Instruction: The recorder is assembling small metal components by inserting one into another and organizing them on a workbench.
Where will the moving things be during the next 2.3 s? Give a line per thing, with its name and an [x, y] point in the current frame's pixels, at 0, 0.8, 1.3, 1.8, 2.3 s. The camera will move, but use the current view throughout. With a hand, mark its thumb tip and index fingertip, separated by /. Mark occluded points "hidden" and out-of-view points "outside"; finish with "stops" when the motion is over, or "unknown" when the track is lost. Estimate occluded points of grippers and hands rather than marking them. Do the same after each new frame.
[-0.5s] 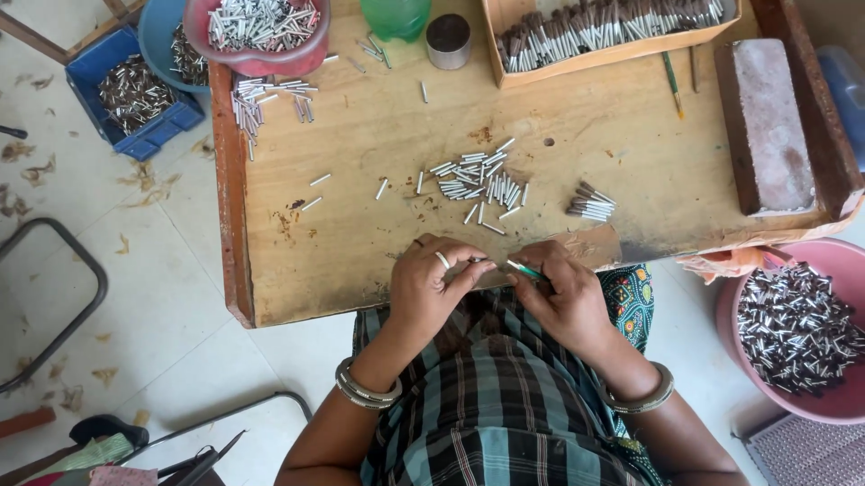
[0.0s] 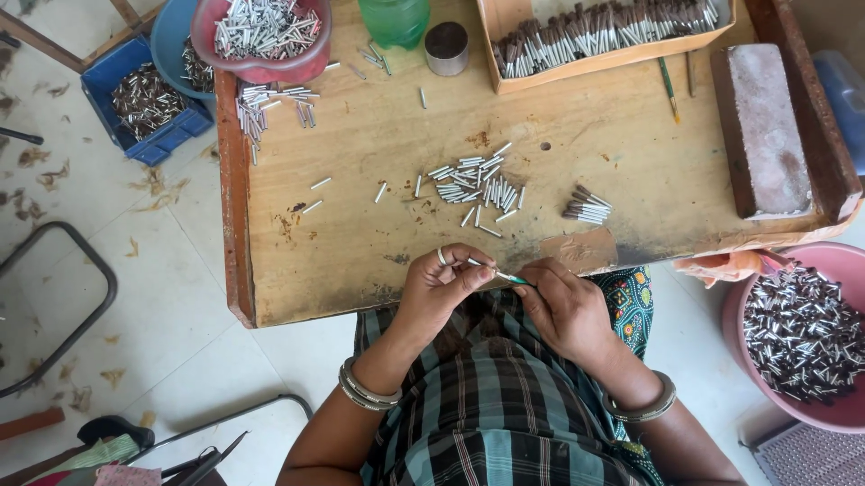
thin green-handled tool: [515, 279] [523, 287] [539, 312] [556, 306] [563, 237]
small metal tube with brown bristles: [481, 265] [487, 275] [506, 284] [516, 300] hidden
left hand: [485, 273]/[489, 266] [507, 288]/[508, 279] [506, 292]/[521, 291] [507, 300]/[513, 295] [489, 238]/[480, 232]
right hand: [519, 291]/[524, 279] [529, 298]/[532, 284] [520, 317]/[528, 314] [529, 309]/[535, 309] [562, 241]/[569, 233]

